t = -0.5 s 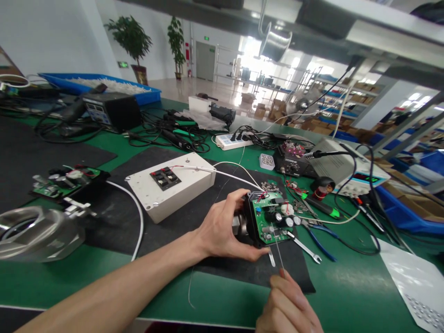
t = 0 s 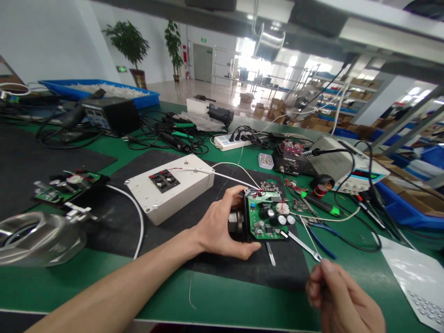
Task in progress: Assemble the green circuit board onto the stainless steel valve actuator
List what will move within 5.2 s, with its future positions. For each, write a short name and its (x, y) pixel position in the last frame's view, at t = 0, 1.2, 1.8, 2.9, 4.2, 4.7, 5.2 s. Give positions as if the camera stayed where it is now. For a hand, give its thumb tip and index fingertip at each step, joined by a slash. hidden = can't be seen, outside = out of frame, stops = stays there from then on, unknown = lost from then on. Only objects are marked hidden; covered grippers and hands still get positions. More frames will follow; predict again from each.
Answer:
valve actuator with green circuit board: (262, 216) (261, 232) (261, 212) (259, 203) stops
short thin white wire piece: (311, 240) hidden (278, 236) stops
left hand: (257, 247)/(250, 190) (246, 265)/(249, 197) (257, 239)/(245, 183) (256, 226)/(240, 180) (257, 226)/(240, 180) (258, 229)/(241, 181) (259, 230)/(242, 181)
right hand: (320, 263)/(308, 282) (286, 254)/(281, 259) stops

